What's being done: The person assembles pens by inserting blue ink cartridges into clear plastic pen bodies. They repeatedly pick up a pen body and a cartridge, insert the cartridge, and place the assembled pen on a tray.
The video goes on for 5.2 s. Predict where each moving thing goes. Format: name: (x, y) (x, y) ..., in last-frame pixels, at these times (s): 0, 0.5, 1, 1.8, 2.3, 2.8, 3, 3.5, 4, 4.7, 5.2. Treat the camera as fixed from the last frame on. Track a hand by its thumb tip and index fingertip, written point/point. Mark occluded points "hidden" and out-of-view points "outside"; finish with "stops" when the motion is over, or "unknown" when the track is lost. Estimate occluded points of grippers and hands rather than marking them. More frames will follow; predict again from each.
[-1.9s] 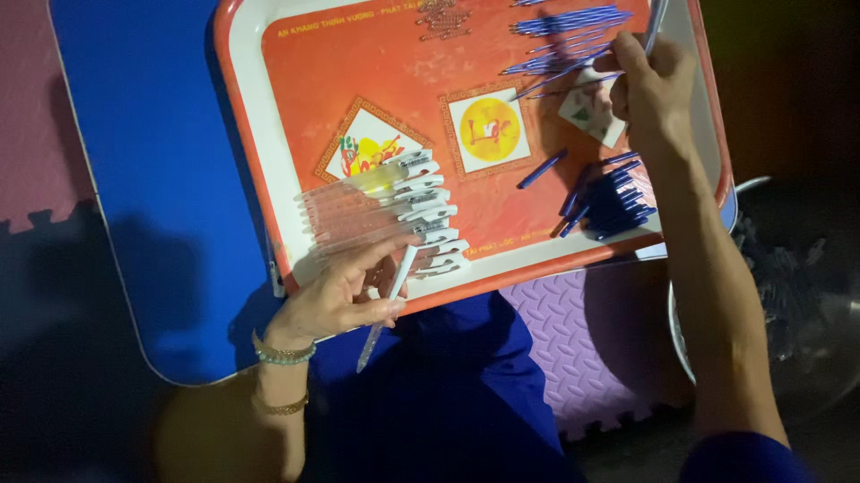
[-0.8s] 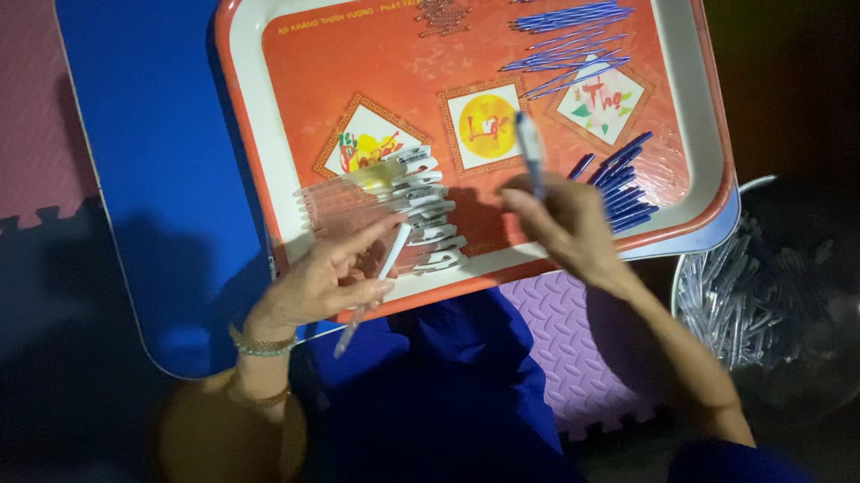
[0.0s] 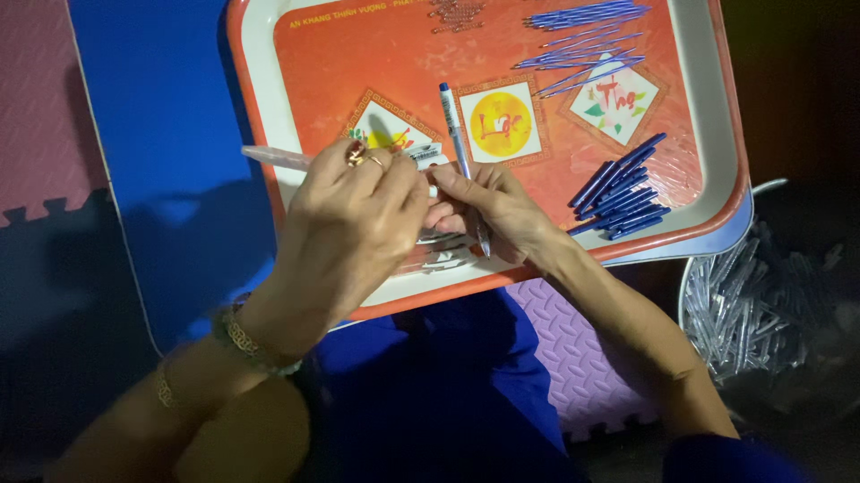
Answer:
clear pen body with white clip: (336, 169) (366, 198) hidden hidden hidden hidden hidden hidden hidden hidden hidden
clear pen with white clip and blue button: (464, 166) (507, 42) (473, 18) (484, 105) (414, 195) (445, 170) (440, 183) (495, 195) (492, 209) (495, 272) (546, 202)
clear pen body with white clip: hidden hidden hidden (253, 226) (197, 251) (339, 271) (364, 288) (381, 252) (378, 254) (381, 255) (381, 266)
blue pen plunger: hidden hidden hidden hidden (322, 254) (385, 230) (410, 220) (394, 176) (386, 184) (389, 182) (403, 191)
left hand: (401, 154)/(397, 187) (386, 220)/(412, 204) (377, 209)/(387, 189) (267, 245)/(253, 208) (278, 254)/(254, 246) (341, 244)/(368, 229) (386, 270)/(401, 242) (390, 250)/(405, 235) (395, 253)/(402, 232) (395, 259)/(394, 239) (395, 261)/(406, 241)
right hand: (441, 171)/(422, 192) (481, 71)/(476, 69) (463, 34)/(484, 39) (469, 119)/(466, 124) (381, 220)/(381, 226) (414, 203)/(406, 198) (408, 213)/(399, 212) (417, 229)/(434, 202) (411, 227)/(432, 216) (424, 244)/(445, 262) (477, 201)/(448, 216)

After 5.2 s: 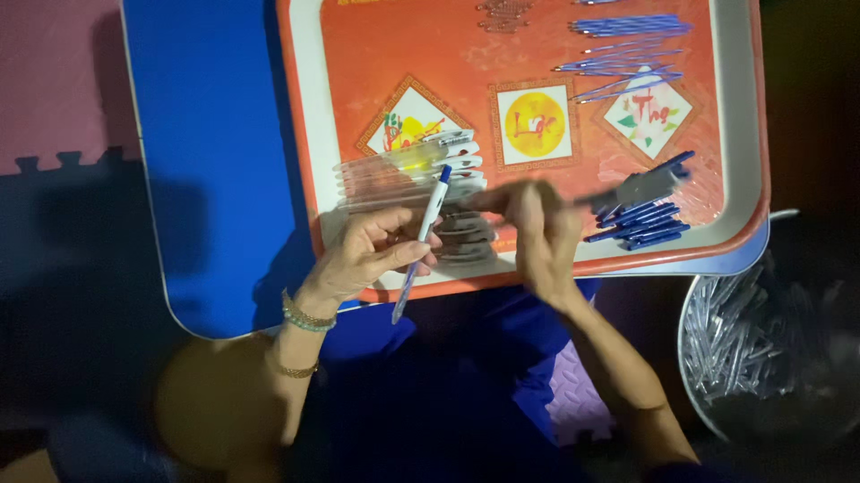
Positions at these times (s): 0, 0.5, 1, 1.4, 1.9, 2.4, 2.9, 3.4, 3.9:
clear pen with white clip and blue button: (591, 200) (493, 138) (677, 131) (740, 165) (622, 227) (728, 74) (662, 104) (522, 170) (559, 70)
clear pen body with white clip: (421, 246) (424, 265) (455, 331) (466, 354) (468, 357) (451, 344) (441, 301) (410, 179) (400, 171)
blue pen plunger: (445, 176) (457, 207) (583, 195) (644, 206) hidden hidden hidden hidden hidden
thin blue ink cartridge: hidden hidden (529, 246) (532, 274) (535, 278) (610, 108) (640, 88) (640, 88) hidden
left hand: (429, 244)/(440, 226) (434, 275)/(447, 221) (465, 334)/(499, 264) (477, 356)/(509, 291) (482, 362)/(512, 293) (467, 342)/(499, 279) (464, 288)/(481, 222) (455, 180)/(451, 202) (423, 194)/(424, 183)
right hand: (524, 192)/(488, 205) (462, 184)/(455, 199) (633, 151)/(612, 159) (692, 172)/(667, 185) (574, 253)/(568, 223) (694, 48)/(657, 104) (625, 101)/(584, 149) (488, 179)/(471, 194) (523, 77)/(541, 100)

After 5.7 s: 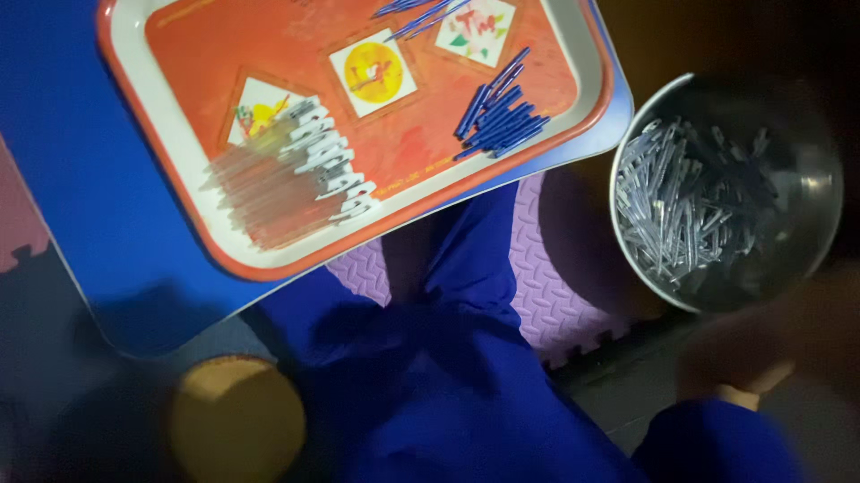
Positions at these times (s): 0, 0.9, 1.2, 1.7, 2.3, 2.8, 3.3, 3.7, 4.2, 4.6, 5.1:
bunch of clear pens with white clips: hidden hidden hidden (675, 209) (550, 114) (64, 246) (107, 215) (103, 213) (86, 213) stops
clear pen with white clip and blue button: hidden hidden hidden hidden hidden hidden hidden hidden (189, 211) (292, 152) (284, 133)
clear pen body with white clip: hidden hidden hidden hidden hidden hidden hidden hidden hidden (118, 234) (245, 217)
blue pen plunger: hidden hidden hidden hidden hidden hidden hidden hidden hidden (47, 149) (244, 142)
left hand: (356, 290)/(360, 273) (338, 355)/(343, 351) (339, 353)/(346, 352) (343, 340)/(348, 339) (367, 278)/(344, 235) (55, 221)/(18, 204) (111, 202)/(66, 180) (112, 206)/(58, 180) (93, 207)/(64, 189) (83, 209)/(103, 189) (238, 209)/(256, 197)

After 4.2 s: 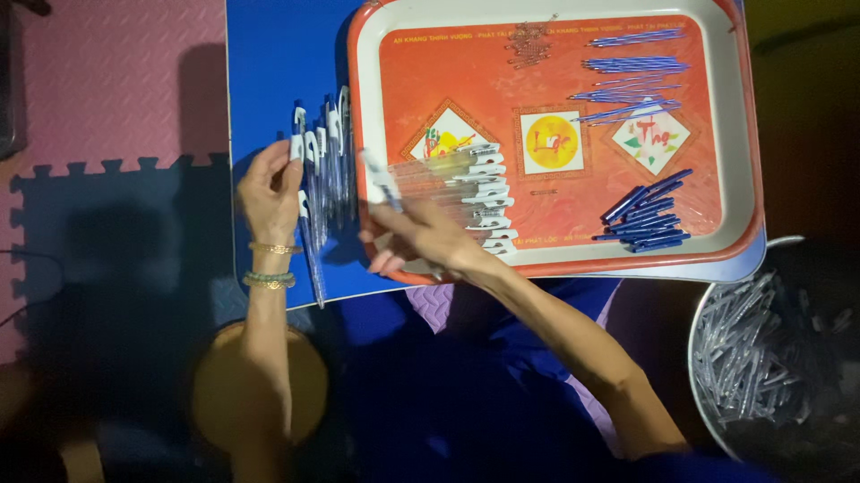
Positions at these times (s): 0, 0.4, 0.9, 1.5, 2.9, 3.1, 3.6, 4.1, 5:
clear pen with white clip and blue button: (394, 199) (506, 187) (519, 173) (561, 216) (633, 297) (573, 217) (676, 182) (681, 190) (681, 147)
clear pen body with white clip: hidden (341, 197) (439, 222) (447, 225) (464, 252) (483, 274) (493, 295) stops
blue pen plunger: hidden (332, 115) (470, 164) (466, 165) (486, 205) (516, 232) (591, 215) (639, 220) hidden
thin blue ink cartridge: hidden hidden hidden hidden hidden hidden (561, 241) (565, 238) (610, 189)
left hand: (298, 161)/(285, 139) (332, 170)/(347, 158) (440, 214)/(452, 209) (445, 210)/(464, 206) (472, 242)/(481, 238) (485, 260)/(506, 238) (504, 276)/(533, 252) (513, 278)/(538, 256) (505, 273)/(529, 260)
right hand: (376, 206)/(369, 226) (491, 180)/(464, 186) (493, 173)/(472, 195) (484, 214)/(502, 206) (566, 253)/(527, 255) (531, 223)/(512, 231) (632, 182)/(612, 193) (648, 195)/(644, 207) (645, 151)/(632, 170)

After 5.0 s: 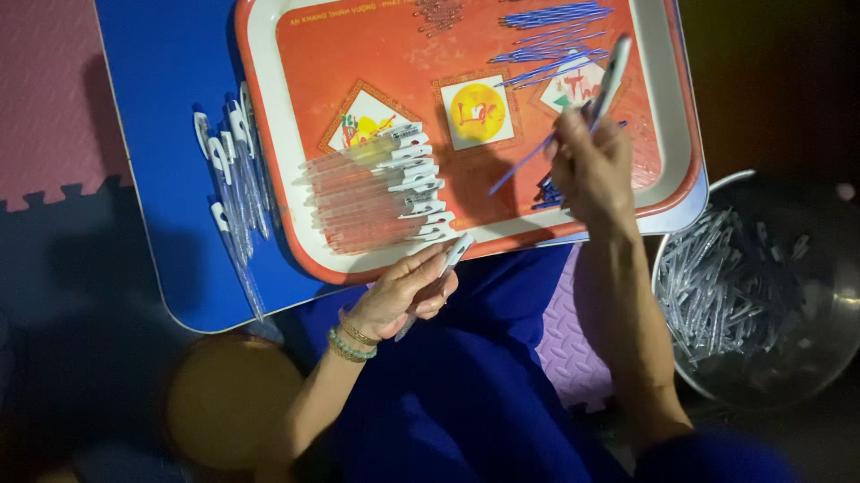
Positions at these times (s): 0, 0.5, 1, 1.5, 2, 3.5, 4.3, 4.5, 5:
clear pen with white clip and blue button: (601, 101) (631, 34) (491, 173) (489, 166) (487, 135) (547, 82) (478, 157) (476, 166) (474, 175)
clear pen body with white clip: (434, 287) (430, 286) (397, 215) (376, 180) (338, 135) hidden hidden hidden hidden
thin blue ink cartridge: (531, 157) (551, 75) (556, 69) (556, 69) hidden hidden hidden hidden hidden
clear pen body with white clip: hidden hidden hidden hidden hidden (207, 183) (363, 209) (364, 208) (375, 211)
blue pen plunger: hidden hidden hidden hidden hidden (185, 113) (353, 143) (351, 142) (366, 147)
left hand: (443, 259)/(468, 240) (440, 257)/(464, 240) (444, 207)/(446, 200) (428, 186)/(431, 191) (363, 136)/(370, 118) (220, 182)/(199, 162) (373, 210)/(374, 184) (380, 215)/(379, 192) (393, 212)/(388, 185)
right hand: (565, 110)/(556, 132) (601, 29)/(603, 35) (460, 163)/(439, 179) (453, 172)/(443, 181) (493, 152)/(503, 143) (518, 74)/(500, 116) (411, 173)/(423, 167) (404, 180)/(420, 171) (388, 195)/(416, 184)

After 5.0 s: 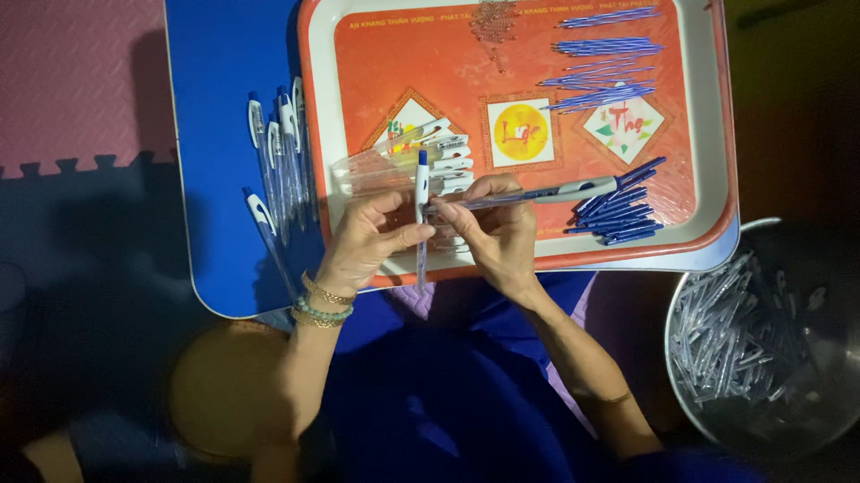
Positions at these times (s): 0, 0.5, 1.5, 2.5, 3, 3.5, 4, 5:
clear pen with white clip and blue button: (524, 197) (520, 218) (514, 164) (636, 173) (529, 195) (602, 167) (622, 154) (567, 199)
clear pen body with white clip: (422, 221) (426, 221) (448, 266) (459, 296) (441, 205) (430, 196) (443, 181) hidden
blue pen plunger: (422, 158) (423, 157) (479, 203) (607, 192) hidden hidden hidden hidden
left hand: (440, 225)/(437, 198) (436, 226)/(425, 208) (466, 266)/(473, 236) (476, 298)/(490, 232) (497, 209)/(494, 208) (443, 198)/(465, 187) (476, 197)/(479, 172) (454, 36)/(451, 52)
right hand: (437, 208)/(465, 199) (441, 213)/(464, 210) (476, 190)/(474, 203) (604, 186)/(621, 185) (509, 195)/(485, 202) (560, 183)/(552, 191) (577, 172)/(570, 181) (575, 192)/(560, 180)

